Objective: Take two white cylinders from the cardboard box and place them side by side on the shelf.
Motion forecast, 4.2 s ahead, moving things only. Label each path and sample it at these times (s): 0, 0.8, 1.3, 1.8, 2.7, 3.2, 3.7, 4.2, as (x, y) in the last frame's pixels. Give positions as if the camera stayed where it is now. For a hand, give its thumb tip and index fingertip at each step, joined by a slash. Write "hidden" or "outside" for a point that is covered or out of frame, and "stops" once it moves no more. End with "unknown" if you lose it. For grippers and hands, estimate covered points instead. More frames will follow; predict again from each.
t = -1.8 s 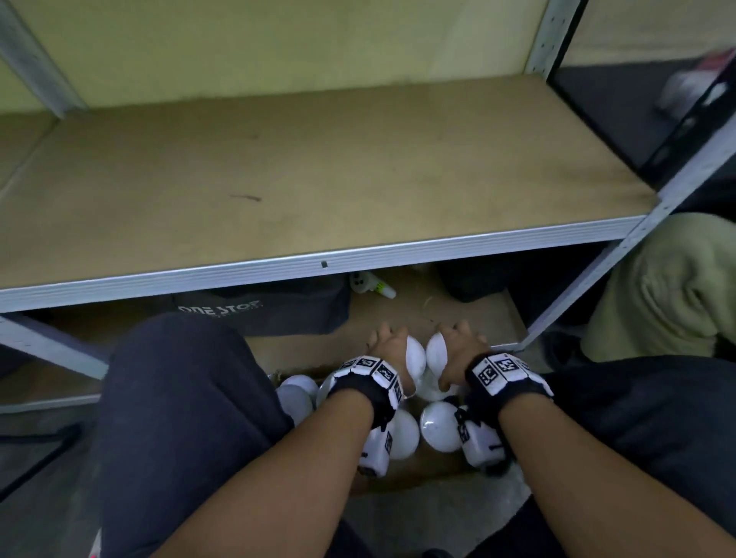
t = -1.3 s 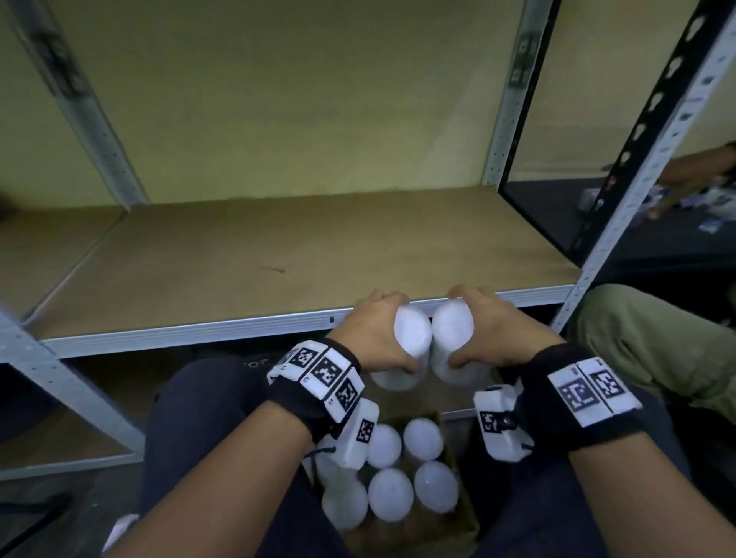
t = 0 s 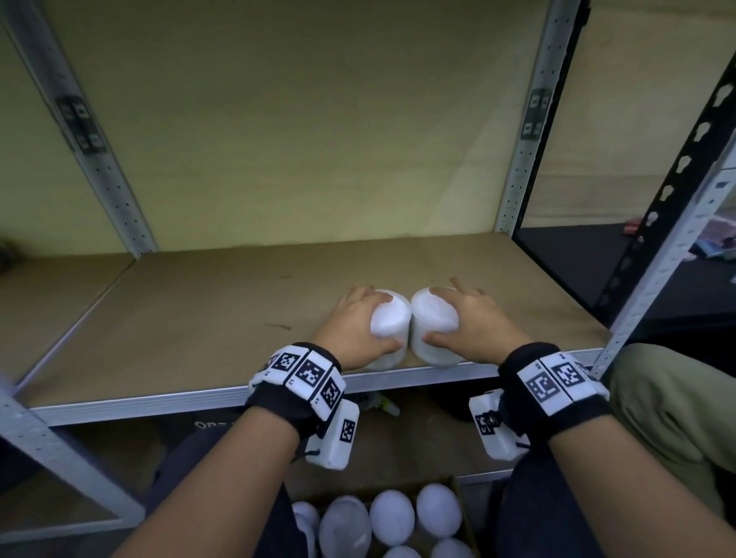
white cylinder: (389, 327) (392, 315) (401, 280) (407, 251) (409, 233) (398, 233) stops
white cylinder: (434, 324) (436, 314) (435, 282) (435, 254) (432, 234) (438, 229) stops
left hand: (401, 341)/(391, 297) (377, 307)/(396, 302) (380, 268)/(400, 269) (393, 236)/(404, 237) (397, 221)/(404, 218) (362, 266)/(362, 248) (311, 355)/(310, 332) (294, 470)/(294, 442)
right hand: (424, 336)/(430, 289) (450, 310)/(437, 302) (446, 274)/(438, 269) (442, 241)/(435, 238) (429, 222)/(432, 217) (400, 249)/(404, 234) (351, 350)/(354, 329) (319, 448)/(322, 435)

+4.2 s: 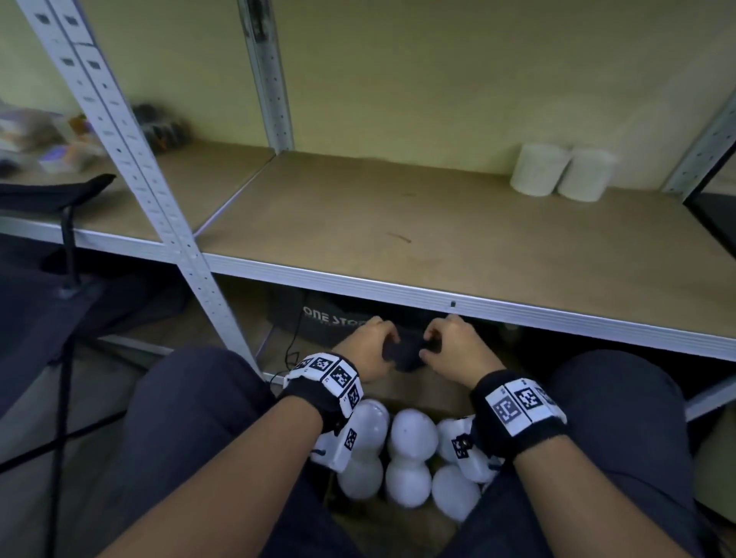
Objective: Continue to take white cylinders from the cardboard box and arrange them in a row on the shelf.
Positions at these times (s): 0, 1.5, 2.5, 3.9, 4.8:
white cylinder: (368, 426) (388, 414) (459, 266) (463, 250) (467, 182)
white cylinder: (413, 435) (411, 417) (521, 274) (522, 258) (502, 182)
left hand: (395, 364)/(397, 343) (395, 429)/(383, 390) (487, 278)/(469, 227) (449, 244)/(475, 240) (452, 166)/(471, 169)
right hand: (421, 354)/(425, 344) (414, 440)/(418, 389) (515, 299)/(519, 239) (538, 257)/(522, 246) (518, 178)/(509, 178)

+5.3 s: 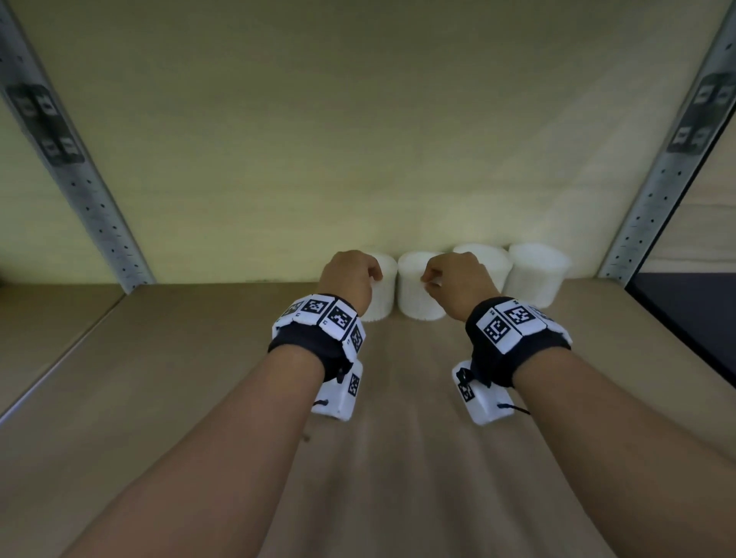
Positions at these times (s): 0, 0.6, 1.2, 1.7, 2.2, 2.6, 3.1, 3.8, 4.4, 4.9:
left hand: (358, 279)/(378, 273) (365, 278)/(379, 265) (384, 407)/(384, 364) outside/(451, 551) outside outside outside outside outside outside
right hand: (431, 278)/(424, 278) (427, 280)/(422, 264) (464, 420)/(458, 380) outside outside outside outside outside outside outside

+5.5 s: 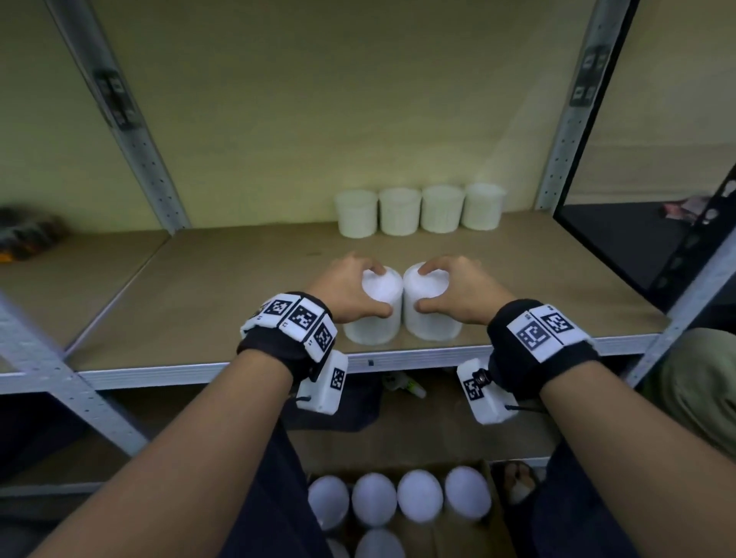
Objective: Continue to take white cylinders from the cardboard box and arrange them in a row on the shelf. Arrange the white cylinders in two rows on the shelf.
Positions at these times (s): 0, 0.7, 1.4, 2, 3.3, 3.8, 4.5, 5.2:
white cylinder: (377, 305) (379, 306) (354, 289) (304, 255) (281, 215) (274, 217) stops
white cylinder: (429, 301) (428, 300) (399, 284) (345, 251) (312, 218) stops
left hand: (392, 311)/(384, 271) (387, 301)/(382, 280) (344, 283)/(355, 272) (294, 250)/(304, 243) (271, 206)/(277, 203) (287, 227)/(282, 211) (316, 336)/(309, 312) (334, 506)/(334, 495)
right hand: (413, 306)/(419, 273) (427, 299)/(428, 283) (406, 278)/(398, 272) (349, 242)/(343, 242) (314, 204)/(307, 205) (316, 220)/(315, 209) (345, 329)/(345, 307) (362, 505)/(366, 494)

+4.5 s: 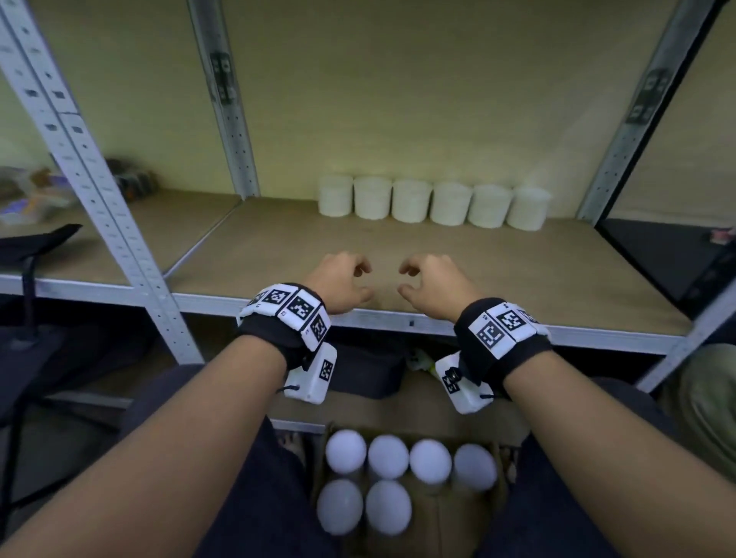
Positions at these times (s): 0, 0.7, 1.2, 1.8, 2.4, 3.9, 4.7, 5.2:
white cylinder: (339, 506) (339, 506) (354, 504) (362, 481) (390, 363) (411, 277) (495, 254) (507, 233)
white cylinder: (389, 506) (389, 506) (376, 503) (382, 483) (420, 367) (456, 281) (533, 260) (535, 236)
left hand: (375, 287)/(370, 268) (360, 447)/(360, 438) (356, 521)/(361, 473) (360, 505)/(361, 457) (400, 390)/(397, 338) (413, 272)/(420, 265) (497, 242)/(506, 240) (502, 218)/(512, 222)
right hand: (400, 285)/(400, 270) (384, 451)/(387, 445) (370, 527)/(375, 490) (379, 502)/(375, 458) (415, 394)/(408, 340) (464, 276)/(458, 265) (539, 252)/(539, 244) (544, 225)/(542, 219)

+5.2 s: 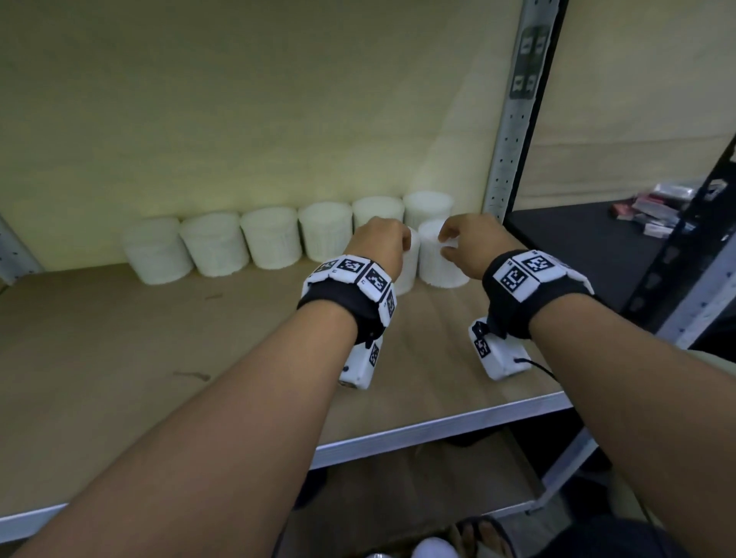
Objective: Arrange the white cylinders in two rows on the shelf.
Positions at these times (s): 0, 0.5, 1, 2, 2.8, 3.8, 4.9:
white cylinder: (405, 260) (405, 252) (390, 252) stops
white cylinder: outside outside outside outside outside (409, 539) (276, 373)
white cylinder: (435, 550) (435, 550) (435, 550) (435, 550) outside (463, 501) (355, 350)
left hand: (390, 248)/(405, 248) (390, 244)/(405, 238) (391, 327)/(381, 290) outside outside/(393, 557) outside/(414, 475) (289, 378)/(277, 341)
right hand: (445, 246)/(442, 237) (446, 243)/(438, 228) (423, 319)/(422, 291) outside/(429, 544) outside/(419, 549) outside/(446, 467) (321, 362)/(330, 323)

